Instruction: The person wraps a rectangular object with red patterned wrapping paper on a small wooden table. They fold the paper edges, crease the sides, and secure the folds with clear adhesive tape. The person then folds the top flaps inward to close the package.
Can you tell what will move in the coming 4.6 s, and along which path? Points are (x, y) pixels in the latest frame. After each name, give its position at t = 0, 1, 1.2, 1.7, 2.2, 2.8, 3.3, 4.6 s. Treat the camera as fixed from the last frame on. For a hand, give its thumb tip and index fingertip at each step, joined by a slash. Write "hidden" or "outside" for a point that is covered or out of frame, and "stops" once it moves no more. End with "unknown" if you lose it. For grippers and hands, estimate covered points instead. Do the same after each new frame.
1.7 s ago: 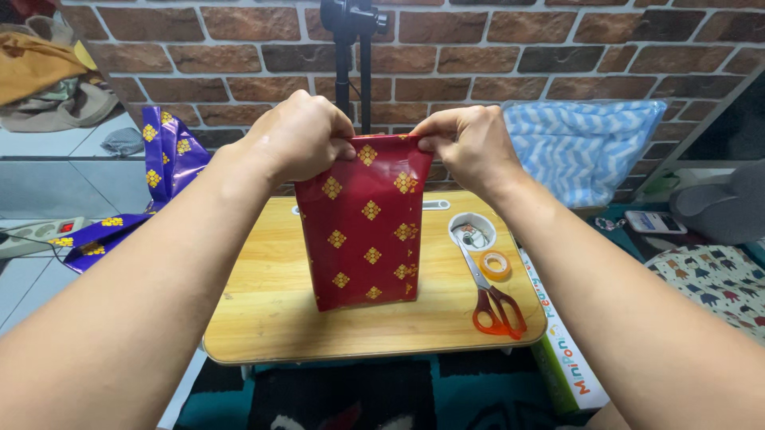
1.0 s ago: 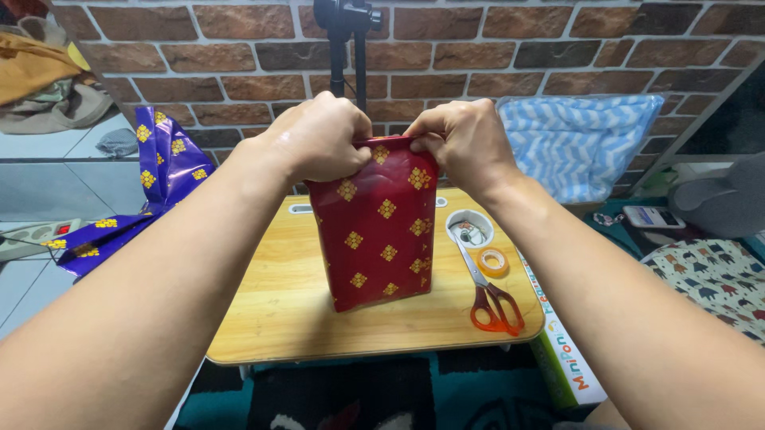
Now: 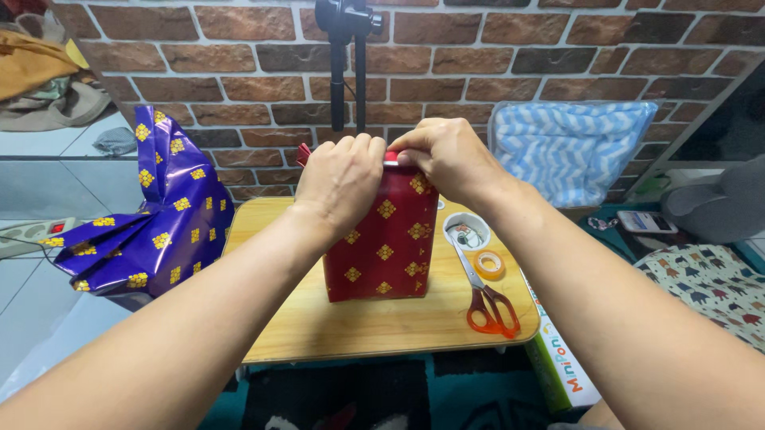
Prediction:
left hand: (369, 162)/(371, 158) (324, 165)/(336, 156) (316, 163)/(339, 154) (341, 181)/(352, 165) (342, 174)/(369, 161) (363, 163)/(364, 163) (362, 166)/(366, 160) (399, 168)/(392, 163)
right hand: (396, 157)/(389, 146) (416, 153)/(405, 146) (424, 151)/(404, 145) (420, 151)/(399, 147) (418, 152)/(404, 154) (409, 157)/(399, 153) (388, 156)/(387, 146) (402, 166)/(415, 144)

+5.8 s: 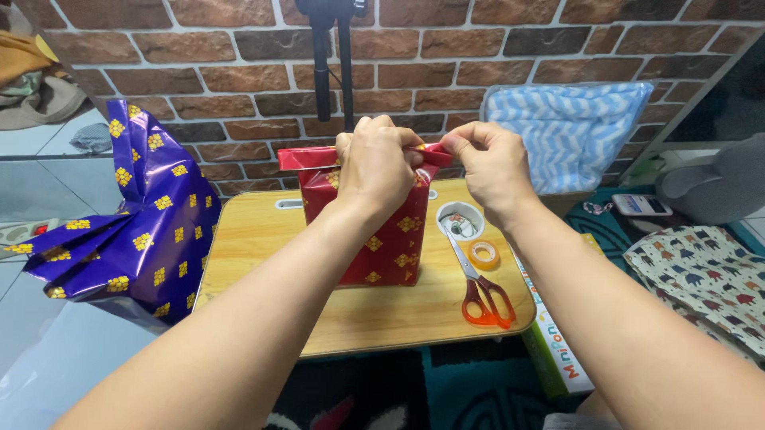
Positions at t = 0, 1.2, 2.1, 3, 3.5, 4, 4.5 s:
left hand: (418, 156)/(421, 147) (386, 153)/(381, 148) (329, 169)/(319, 148) (313, 168)/(304, 158) (306, 155)/(301, 162) (321, 162)/(322, 155) (353, 160)/(359, 157)
right hand: (449, 139)/(445, 143) (439, 149)/(438, 145) (358, 159)/(357, 149) (337, 162)/(344, 157) (336, 164)/(344, 160) (358, 158)/(360, 157) (376, 158)/(378, 156)

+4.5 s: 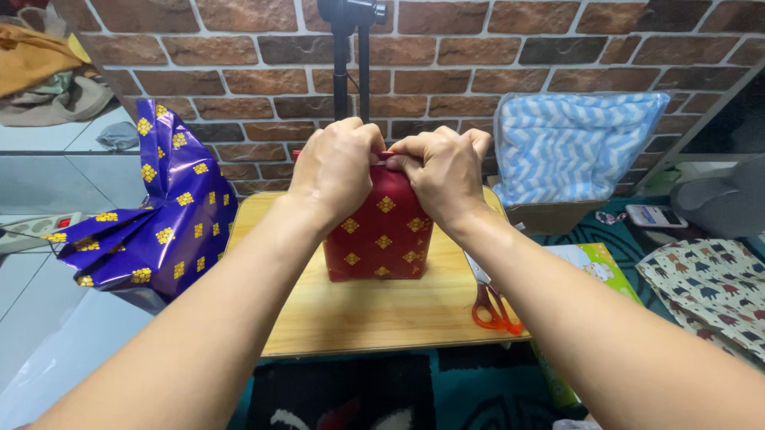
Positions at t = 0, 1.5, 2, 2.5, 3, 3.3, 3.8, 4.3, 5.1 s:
left hand: (368, 159)/(374, 156) (372, 162)/(376, 155) (371, 166)/(373, 154) (373, 167)/(371, 160) (385, 189)/(382, 179) (383, 201)/(377, 168) (381, 208)/(374, 170) (382, 222)/(379, 168) (383, 224)/(380, 164)
right hand: (391, 157)/(393, 156) (450, 142)/(444, 149) (398, 165)/(391, 154) (390, 174)/(392, 165) (389, 178)/(391, 177) (391, 190)/(388, 169) (393, 192)/(386, 169) (438, 150)/(448, 142) (434, 143)/(438, 131)

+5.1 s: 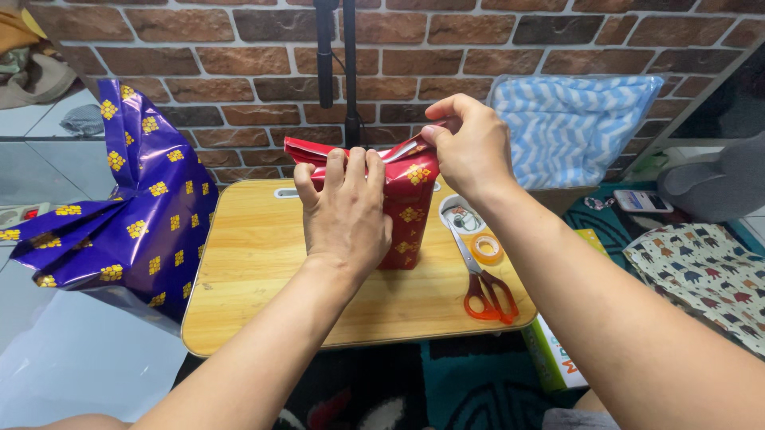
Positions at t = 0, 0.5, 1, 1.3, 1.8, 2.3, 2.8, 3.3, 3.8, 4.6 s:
left hand: (374, 216)/(370, 152) (377, 220)/(365, 149) (376, 220)/(366, 150) (379, 220)/(367, 151) (378, 207)/(366, 149) (297, 144)/(280, 125) (312, 121)/(310, 119) (340, 144)/(307, 123) (365, 205)/(365, 154) (364, 210)/(371, 156)
right hand: (428, 130)/(432, 117) (437, 144)/(437, 123) (439, 117)/(440, 101) (442, 116)/(442, 100) (391, 150)/(387, 133) (381, 179)/(374, 158) (379, 175)/(369, 161) (378, 176)/(369, 165) (416, 145)/(403, 133) (444, 116)/(441, 99)

